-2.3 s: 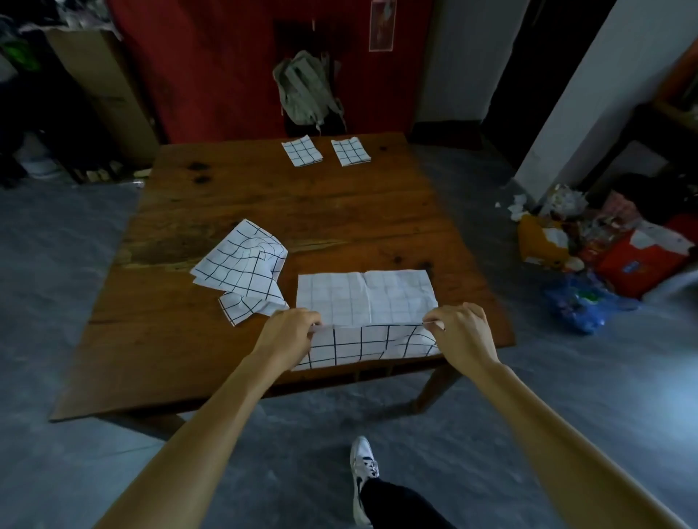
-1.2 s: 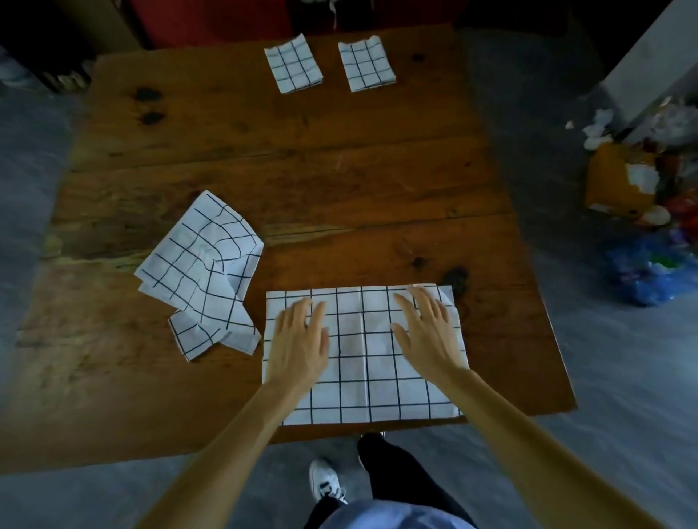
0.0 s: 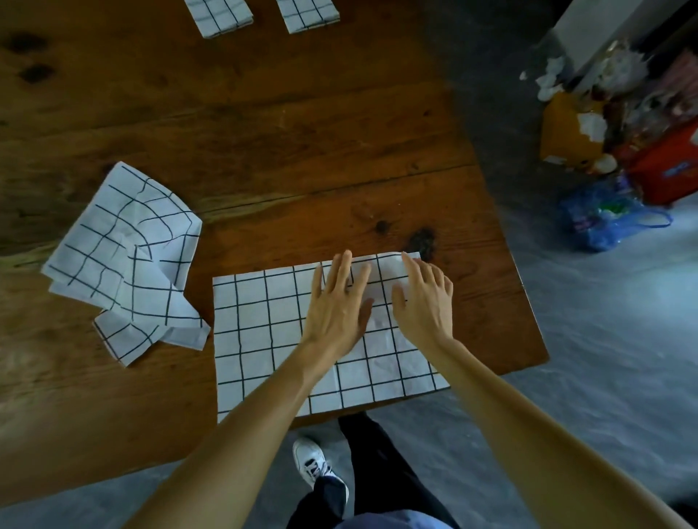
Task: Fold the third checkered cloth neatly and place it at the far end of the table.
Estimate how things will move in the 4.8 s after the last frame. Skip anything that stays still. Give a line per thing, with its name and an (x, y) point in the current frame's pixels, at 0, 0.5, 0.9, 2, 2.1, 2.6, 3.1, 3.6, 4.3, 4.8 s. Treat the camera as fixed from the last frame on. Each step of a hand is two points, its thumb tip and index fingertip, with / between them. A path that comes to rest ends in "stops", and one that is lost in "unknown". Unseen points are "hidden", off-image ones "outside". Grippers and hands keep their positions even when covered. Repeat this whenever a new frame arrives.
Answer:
left hand: (369, 299)/(364, 259) (377, 294)/(371, 254) (374, 291)/(372, 261) (318, 364)/(306, 325) (315, 363)/(301, 325) (309, 375)/(289, 331) (302, 381)/(281, 337) (300, 382)/(279, 336) (301, 383)/(279, 336) (322, 370)/(304, 330)
right hand: (397, 285)/(406, 254) (401, 282)/(410, 244) (421, 279)/(428, 242) (335, 355)/(335, 317) (334, 358)/(337, 321) (368, 359)/(378, 316) (370, 360)/(377, 317) (296, 369)/(295, 332) (298, 363)/(300, 325) (381, 351)/(394, 311)

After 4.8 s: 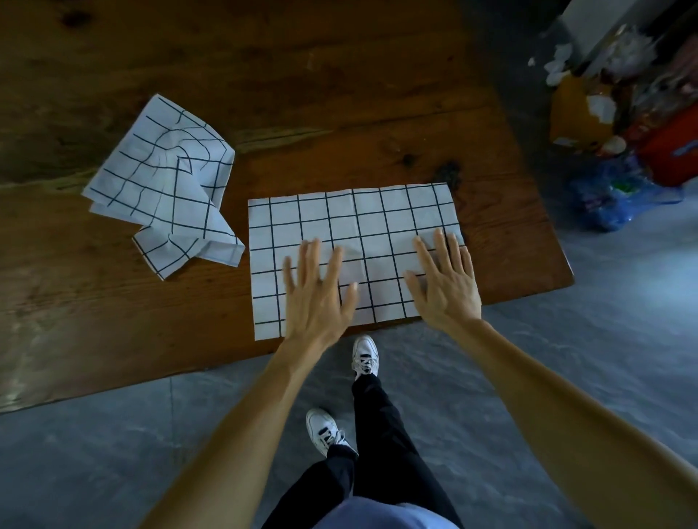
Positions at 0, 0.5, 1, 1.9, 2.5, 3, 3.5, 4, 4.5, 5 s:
white checkered cloth: (360, 259) (360, 260) (361, 260) (365, 265) (369, 261) (365, 298) (396, 248) (424, 113) (385, 65) (359, 21)
left hand: (354, 282)/(335, 249) (321, 292)/(303, 255) (344, 331)/(334, 313) (354, 325)/(349, 320) (372, 325)/(368, 301) (351, 253)/(352, 207) (391, 153)/(390, 164) (392, 32)/(387, 48) (311, 55)/(310, 65) outside
right hand: (409, 271)/(421, 236) (410, 270)/(423, 236) (384, 295)/(384, 266) (387, 322)/(380, 293) (395, 293)/(388, 280) (437, 234)/(392, 207) (453, 162)/(435, 135) outside/(461, 1) outside outside

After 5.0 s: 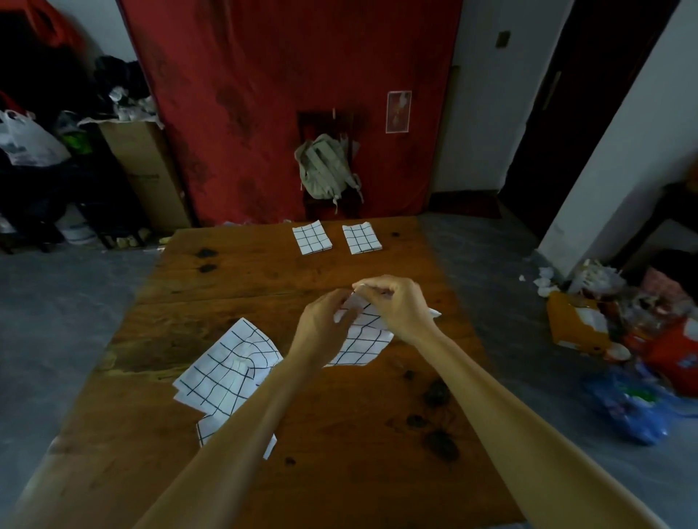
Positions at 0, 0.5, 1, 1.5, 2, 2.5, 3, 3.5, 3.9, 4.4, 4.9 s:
white checkered cloth: (365, 332) (356, 333) (355, 313) (361, 310) (359, 315) (356, 324) (372, 322) (376, 320) (385, 316) (391, 315) (382, 310)
left hand: (358, 308)/(357, 299) (346, 296)/(342, 304) (321, 278)/(326, 281) (331, 278)/(334, 279) (346, 285)/(347, 291) (347, 292)/(352, 294) (330, 317)/(330, 314) (360, 296)/(362, 305) (336, 316)/(337, 317) (357, 328)/(344, 299) (357, 286)/(355, 306)
right hand: (359, 288)/(354, 282) (381, 298)/(383, 305) (397, 278)/(400, 269) (410, 277)/(408, 269) (387, 284)/(392, 256) (360, 283)/(358, 271) (389, 270)/(386, 262) (382, 280)/(378, 269) (399, 268)/(394, 257) (400, 272)/(397, 263) (400, 271)/(396, 266)

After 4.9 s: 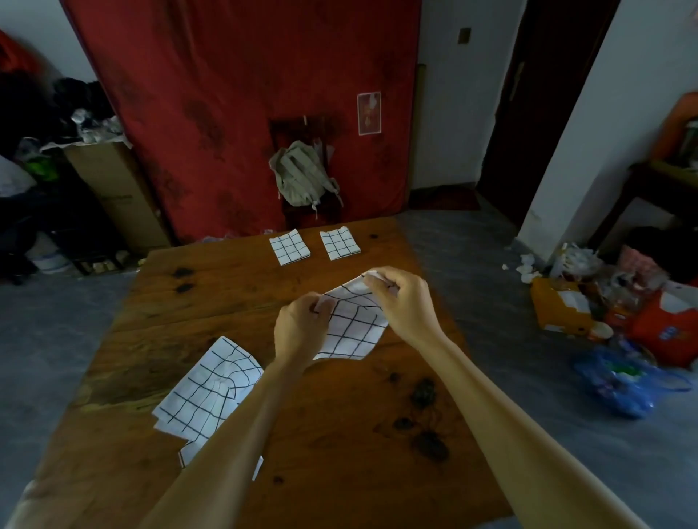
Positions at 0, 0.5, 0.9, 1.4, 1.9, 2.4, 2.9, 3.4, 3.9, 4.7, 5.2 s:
white checkered cloth: (353, 319) (343, 326) (358, 341) (361, 338) (344, 321) (360, 335) (356, 320) (349, 319) (356, 321) (367, 342) (360, 338)
left hand: (327, 296)/(326, 317) (334, 299)/(345, 301) (342, 292)/(355, 293) (358, 294)/(361, 296) (316, 272)/(321, 275) (356, 292)/(359, 292) (332, 296)/(330, 293) (325, 291)/(328, 285) (324, 286)/(327, 282) (364, 301)/(363, 307) (352, 290)/(356, 293)
right hand: (366, 278)/(363, 273) (365, 293)/(360, 283) (361, 304)/(357, 297) (360, 299)/(355, 295) (383, 316)/(378, 310) (356, 304)/(353, 306) (374, 284)/(370, 288) (372, 281)/(369, 289) (382, 278)/(374, 291) (365, 299)/(357, 295) (358, 303)/(352, 305)

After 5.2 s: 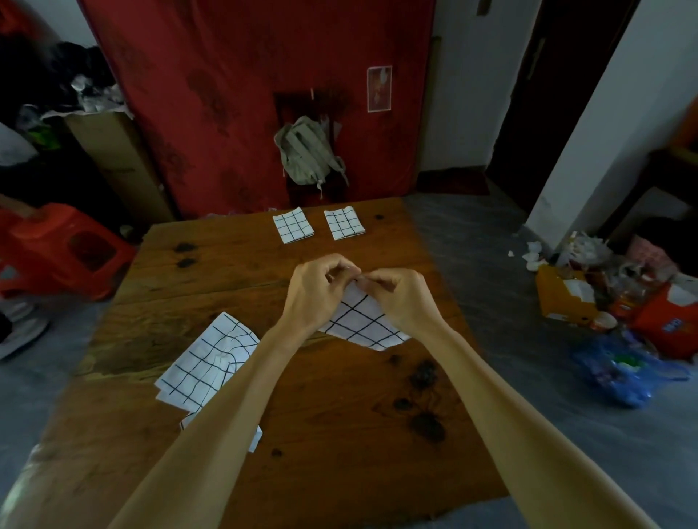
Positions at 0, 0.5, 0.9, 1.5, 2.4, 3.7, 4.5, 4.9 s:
white checkered cloth: (362, 317) (350, 308) (324, 285) (340, 301) (317, 304) (181, 483) outside outside
left hand: (355, 268)/(359, 272) (329, 254)/(329, 255) (306, 247)/(308, 248) (312, 251)/(316, 250) (303, 281)/(286, 263) (136, 503)/(129, 480) outside unknown
right hand: (361, 282)/(355, 284) (388, 298)/(380, 298) (401, 307)/(398, 312) (371, 287)/(364, 284) (336, 289)/(332, 294) (202, 467)/(208, 431) outside outside

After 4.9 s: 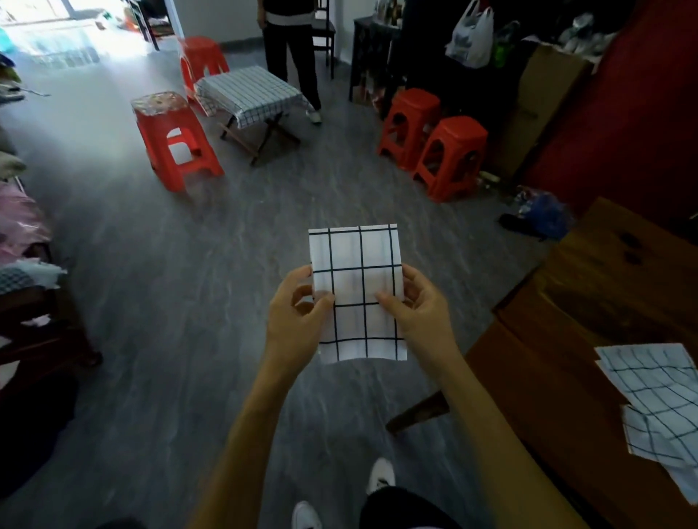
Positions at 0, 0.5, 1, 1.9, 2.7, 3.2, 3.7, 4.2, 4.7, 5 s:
white checkered cloth: (358, 292) (392, 180) (448, 128) (530, 96) (650, 104) outside outside outside outside outside
left hand: (329, 290)/(323, 264) (381, 171)/(379, 148) (440, 117)/(442, 101) (523, 86)/(530, 77) (644, 97)/(658, 90) outside outside outside outside outside
right hand: (376, 291)/(390, 263) (406, 176)/(414, 165) (461, 125)/(468, 114) (541, 91)/(548, 87) (662, 104)/(671, 96) outside outside outside outside/(693, 268) outside/(678, 261)

